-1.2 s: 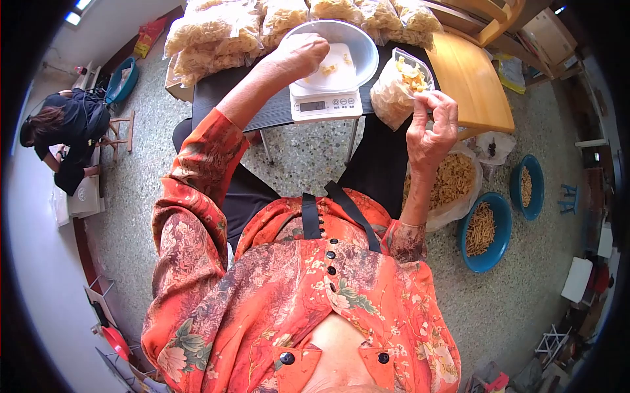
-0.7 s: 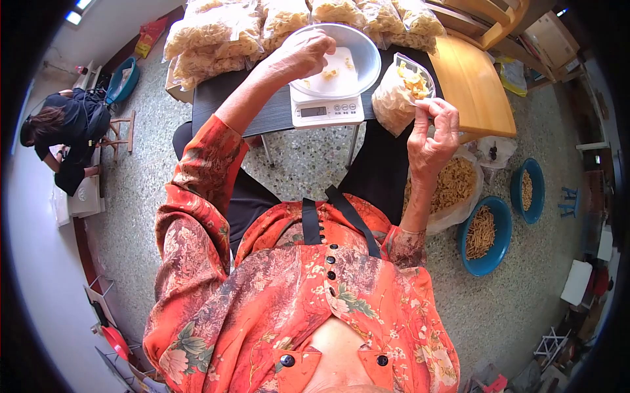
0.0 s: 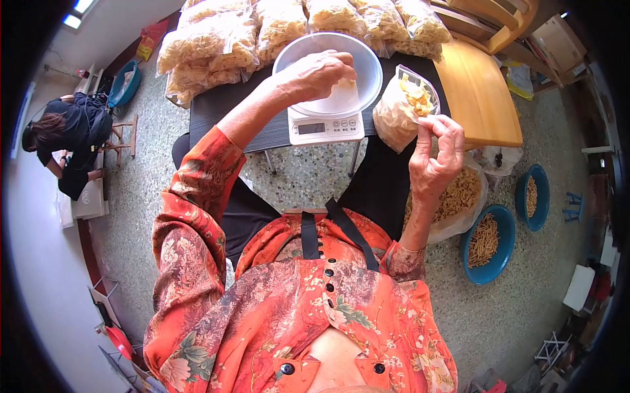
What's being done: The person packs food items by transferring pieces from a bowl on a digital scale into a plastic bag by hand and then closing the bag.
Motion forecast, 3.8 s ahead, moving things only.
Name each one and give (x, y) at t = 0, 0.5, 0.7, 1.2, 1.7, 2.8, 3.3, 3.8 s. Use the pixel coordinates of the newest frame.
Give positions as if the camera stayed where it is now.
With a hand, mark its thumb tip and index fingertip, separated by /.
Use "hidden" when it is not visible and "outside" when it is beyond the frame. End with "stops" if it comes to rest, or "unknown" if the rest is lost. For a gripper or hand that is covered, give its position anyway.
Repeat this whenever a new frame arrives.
left hand: (337, 80)/(353, 81) (302, 90)/(324, 81) (314, 97)/(329, 79) (324, 95)/(345, 78) (339, 100)/(352, 93) (376, 80)/(373, 74) (424, 93)/(429, 87) (399, 103)/(409, 97)

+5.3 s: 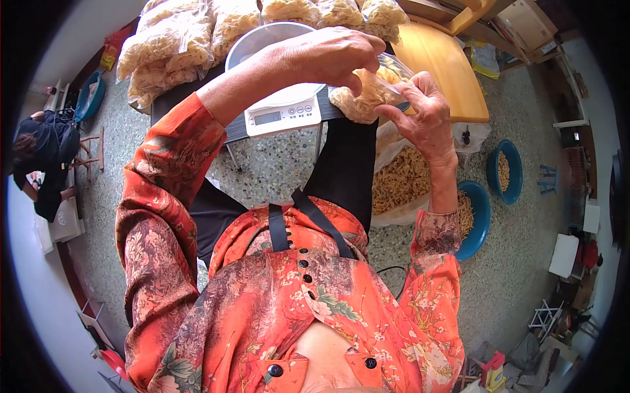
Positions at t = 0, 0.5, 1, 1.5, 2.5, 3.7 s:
clear plastic bag of yellow food pieces: (370, 92) (377, 80) (375, 90) (268, 179) (198, 113) (213, 120)
left hand: (356, 91)/(369, 73) (385, 59)/(379, 54) (383, 66)/(389, 53) (267, 198)/(267, 133) (170, 122)/(167, 128) (185, 123)/(184, 129)
right hand: (380, 110)/(395, 87) (399, 80)/(412, 65) (391, 89)/(409, 68) (273, 216)/(287, 177) (348, 165)/(347, 154) (367, 196)/(364, 197)

